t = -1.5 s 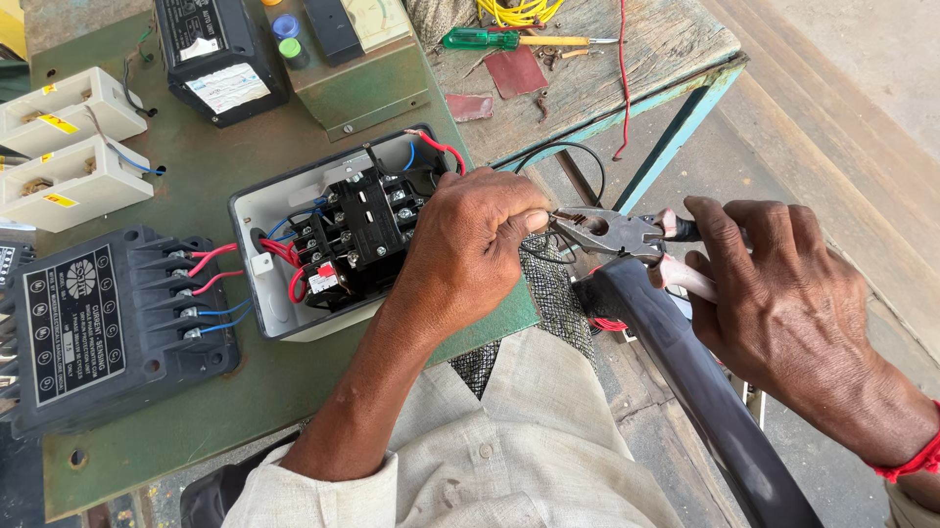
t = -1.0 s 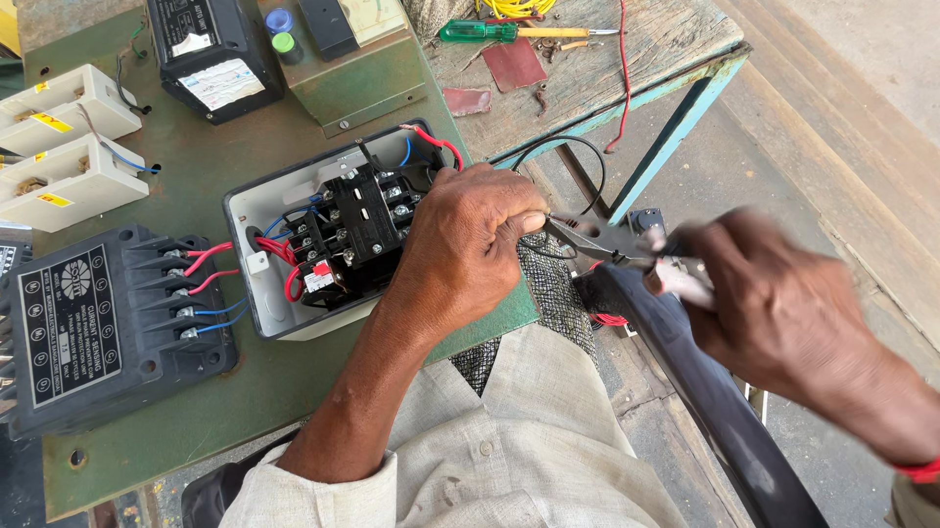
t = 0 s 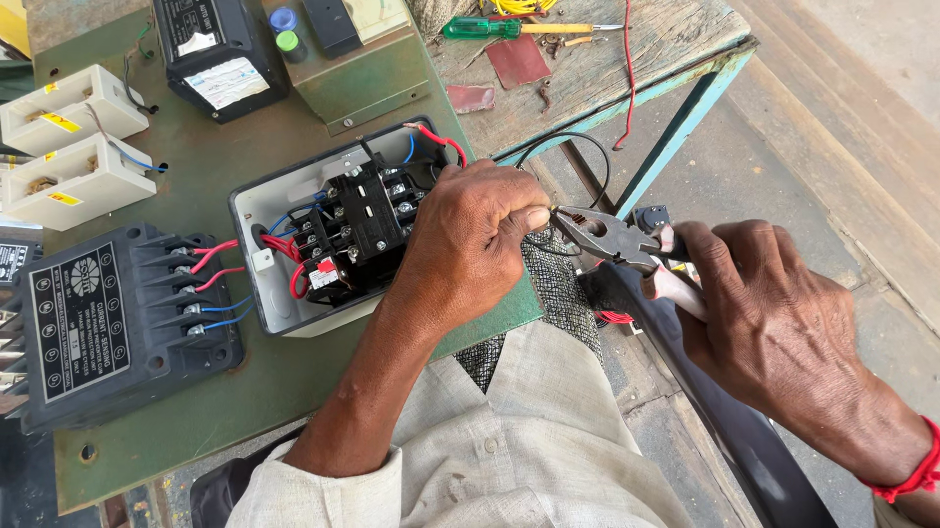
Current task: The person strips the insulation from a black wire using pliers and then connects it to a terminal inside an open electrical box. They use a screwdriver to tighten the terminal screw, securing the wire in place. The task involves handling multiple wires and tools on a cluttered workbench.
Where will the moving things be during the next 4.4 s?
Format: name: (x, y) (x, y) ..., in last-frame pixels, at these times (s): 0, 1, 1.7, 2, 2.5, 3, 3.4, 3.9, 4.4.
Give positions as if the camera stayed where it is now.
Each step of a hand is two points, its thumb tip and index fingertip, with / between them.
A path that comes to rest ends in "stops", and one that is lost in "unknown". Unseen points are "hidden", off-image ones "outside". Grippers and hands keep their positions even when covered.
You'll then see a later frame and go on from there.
pliers with pink handles: (646, 255) (649, 260) (673, 212) (609, 207) (570, 180) (555, 174) (554, 182) (555, 197) (551, 180)
short black wire piece: (552, 211) (558, 215) (528, 188) (514, 176) (491, 155) (498, 156) (510, 152) (504, 151) (498, 149)
left hand: (539, 214)/(540, 215) (542, 214)/(542, 216) (345, 187)/(321, 129) (418, 179)/(426, 157) (488, 164)/(510, 147) (491, 166)/(504, 154) (499, 157)/(504, 152) (517, 195)/(510, 166) (504, 155)/(512, 149)
right hand: (692, 306)/(691, 243) (689, 305)/(694, 228) (664, 289)/(640, 237) (613, 251)/(623, 167) (579, 229)/(593, 130) (565, 218)/(574, 127) (552, 227)/(560, 174) (565, 283)/(540, 207) (554, 224)/(559, 142)

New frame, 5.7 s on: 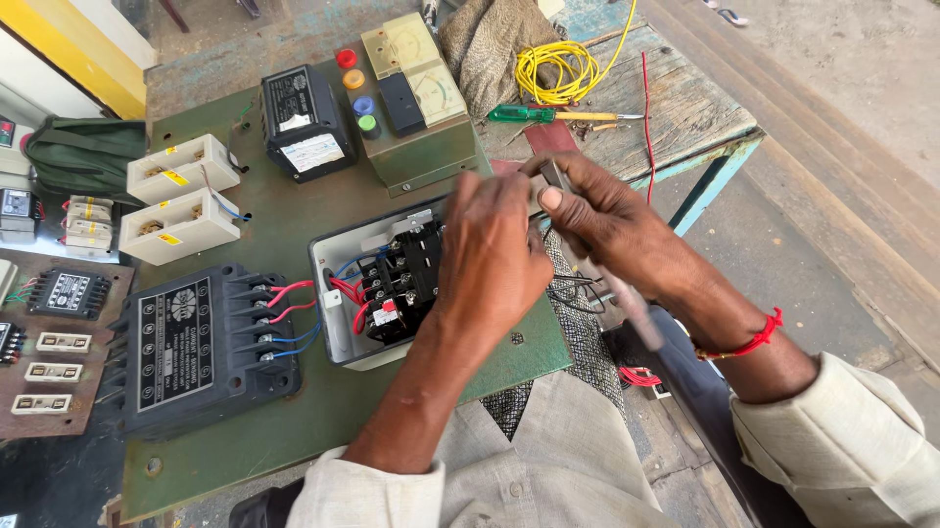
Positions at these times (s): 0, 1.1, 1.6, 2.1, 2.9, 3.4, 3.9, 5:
pliers with pink handles: (595, 249) (664, 247) (673, 96) (660, 128) (651, 126) (619, 101) stops
short black wire piece: hidden hidden hidden (540, 197) (577, 195) (573, 199) (565, 215) (555, 222)
left hand: (528, 228)/(525, 190) (565, 178)/(548, 163) (508, 157)/(510, 169) (519, 205)/(543, 165) (548, 205)/(538, 182) (542, 203)/(530, 185) (538, 228)/(549, 220) (532, 231)/(542, 226)
right hand: (548, 197)/(522, 181) (495, 231)/(541, 230) (625, 82)/(635, 137) (632, 45)/(649, 60) (641, 75)/(657, 84) (595, 213)/(596, 174) (576, 210)/(585, 225) (575, 247)/(584, 212)

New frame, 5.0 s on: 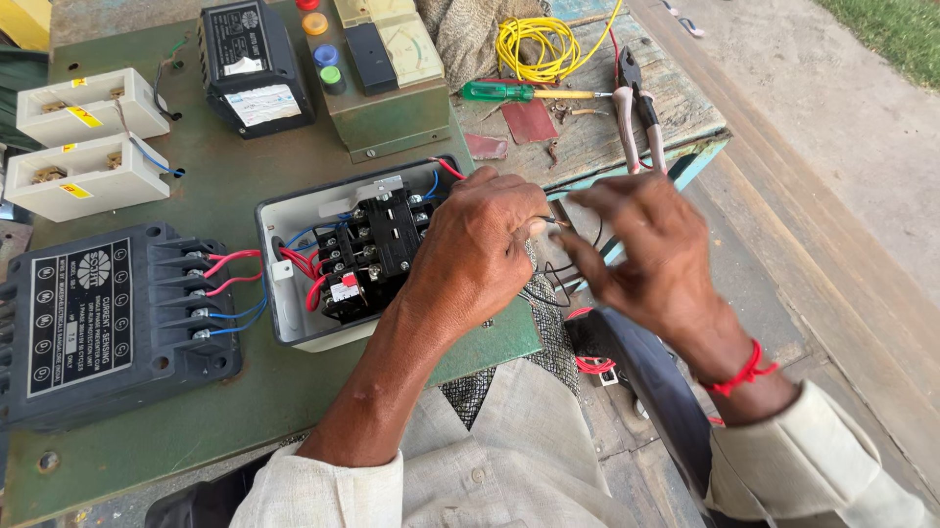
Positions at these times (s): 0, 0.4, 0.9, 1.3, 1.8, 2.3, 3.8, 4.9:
pliers with pink handles: (634, 104) (634, 104) (634, 104) (634, 104) (665, 92) (660, 240) (612, 276) (612, 285)
short black wire piece: (549, 220) (551, 216) (549, 225) (541, 214) (556, 214) (540, 224) (527, 237) (531, 239)
left hand: (523, 227)/(535, 223) (517, 227)/(535, 220) (519, 235)/(536, 226) (524, 228)/(533, 217) (531, 224)/(543, 218) (518, 233)/(533, 224) (492, 245)/(520, 240) (493, 247)/(521, 240)
right hand: (571, 250)/(582, 212) (584, 220)/(557, 230) (559, 229)/(565, 219) (619, 142)/(627, 146) (653, 84)/(641, 95) (656, 296)/(639, 237) (632, 316)/(642, 258) (627, 339)/(634, 284)

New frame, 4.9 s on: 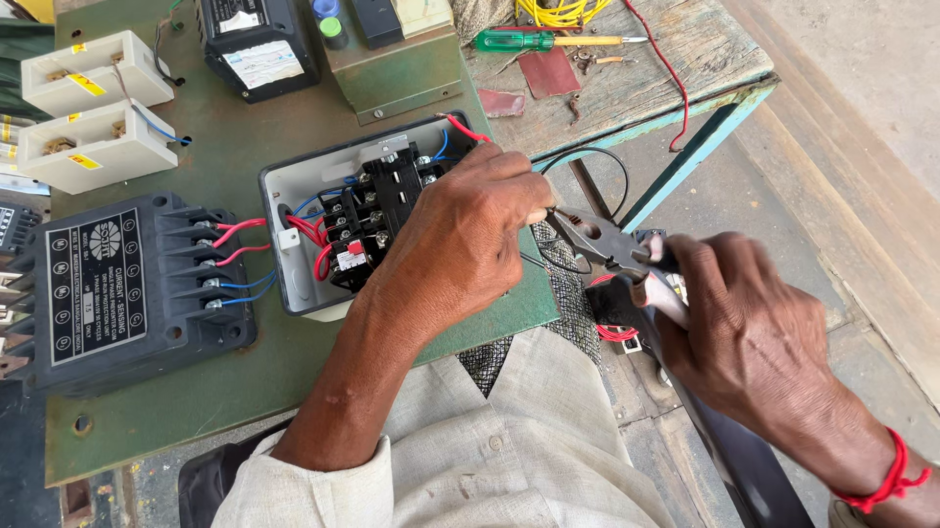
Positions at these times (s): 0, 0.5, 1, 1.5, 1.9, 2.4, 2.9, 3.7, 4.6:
pliers with pink handles: (637, 261) (653, 259) (634, 262) (644, 269) (627, 270) (668, 288) (694, 56) (655, 24) (655, 24)
short black wire piece: (549, 210) (543, 211) (544, 209) (537, 212) (541, 211) hidden hidden hidden (411, 137)
long black lead wire: (530, 260) (530, 260) (530, 260) (530, 260) (530, 260) (530, 260) (530, 260) (493, 239) (484, 205)
left hand: (507, 219)/(537, 211) (493, 219)/(517, 213) (500, 221)/(524, 218) (502, 217)/(520, 210) (502, 222)/(523, 219) (509, 219)/(519, 209) (431, 110)/(417, 98) (393, 138)/(396, 139) (409, 212)/(401, 184)
right hand: (652, 317)/(662, 258) (661, 312)/(652, 241) (647, 310)/(656, 246) (652, 328)/(648, 255) (650, 323)/(658, 243) (666, 308)/(627, 291) (683, 79)/(720, 71) (543, 267)/(505, 240) (518, 194)/(511, 188)

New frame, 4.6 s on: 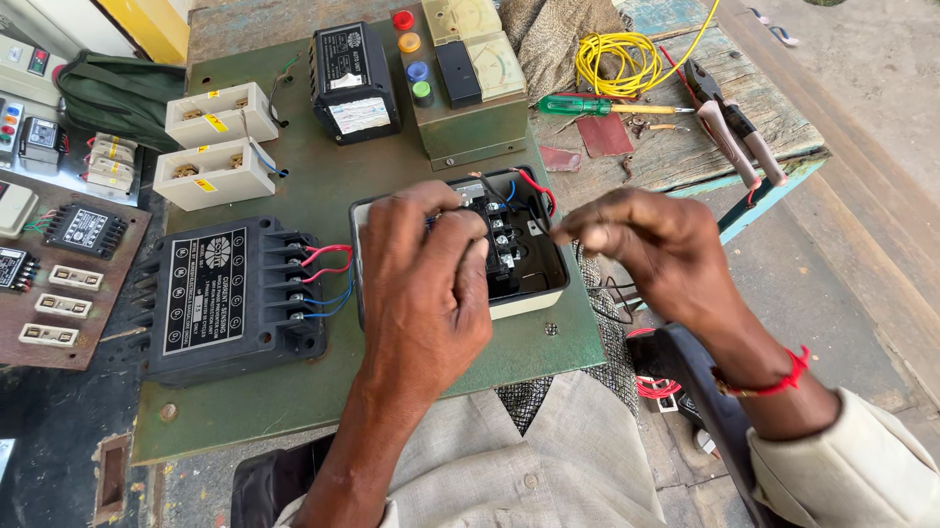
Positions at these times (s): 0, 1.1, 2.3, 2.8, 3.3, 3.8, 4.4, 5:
green-handled screwdriver: (611, 107) (611, 107) (600, 100) (608, 25) (505, 121) (501, 154) (499, 176) (505, 185)
short black wire piece: (489, 188) (472, 189) (465, 167) (445, 156) (449, 168) (459, 177) (462, 187) (452, 192)
long black lead wire: (555, 249) (536, 266) (544, 270) stops
left hand: (480, 251)/(479, 228) (496, 272)/(517, 226) (466, 233)/(477, 199) (481, 206)/(482, 172) (515, 215)/(507, 186) (511, 228)/(509, 209) (515, 235)/(510, 220) (518, 317)/(475, 188)
right hand: (577, 240)/(570, 234) (565, 273)/(524, 248) (570, 104)/(565, 93) outside (501, 24)/outside (495, 101)/(503, 15) (478, 112)/(498, 6) (501, 25)/(495, 97)

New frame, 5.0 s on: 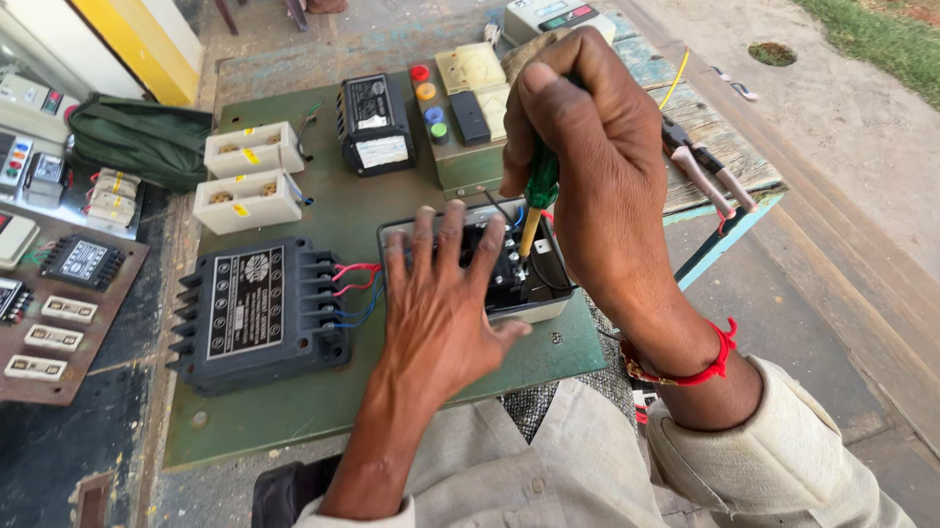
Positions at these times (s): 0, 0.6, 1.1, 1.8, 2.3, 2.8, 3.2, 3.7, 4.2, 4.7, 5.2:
green-handled screwdriver: (538, 198) (518, 197) (513, 214) (519, 210) (528, 191) (543, 170) (536, 167) (529, 163) (521, 159) (523, 157) (534, 163)
short black wire piece: (496, 205) (496, 205) (496, 205) (496, 205) (496, 205) (496, 205) (494, 194) (492, 181) (490, 169) (489, 167) (500, 168)
left hand: (528, 328)/(494, 210) (510, 322)/(486, 201) (514, 321)/(511, 236) (514, 327)/(479, 195) (513, 324)/(472, 195) (502, 326)/(453, 186) (489, 304)/(438, 181) (506, 242)/(471, 171) (517, 199)/(517, 200) (521, 199)/(520, 196) (523, 203)/(525, 198)
right hand: (546, 74)/(536, 128) (512, 37)/(512, 101) (520, 38)/(495, 92) (511, 41)/(520, 124) (549, 40)/(543, 111) (581, 19)/(542, 70) (541, 13)/(514, 71) (519, 1)/(511, 63) outside/(495, 52) (527, 5)/(496, 57) outside/(507, 66)

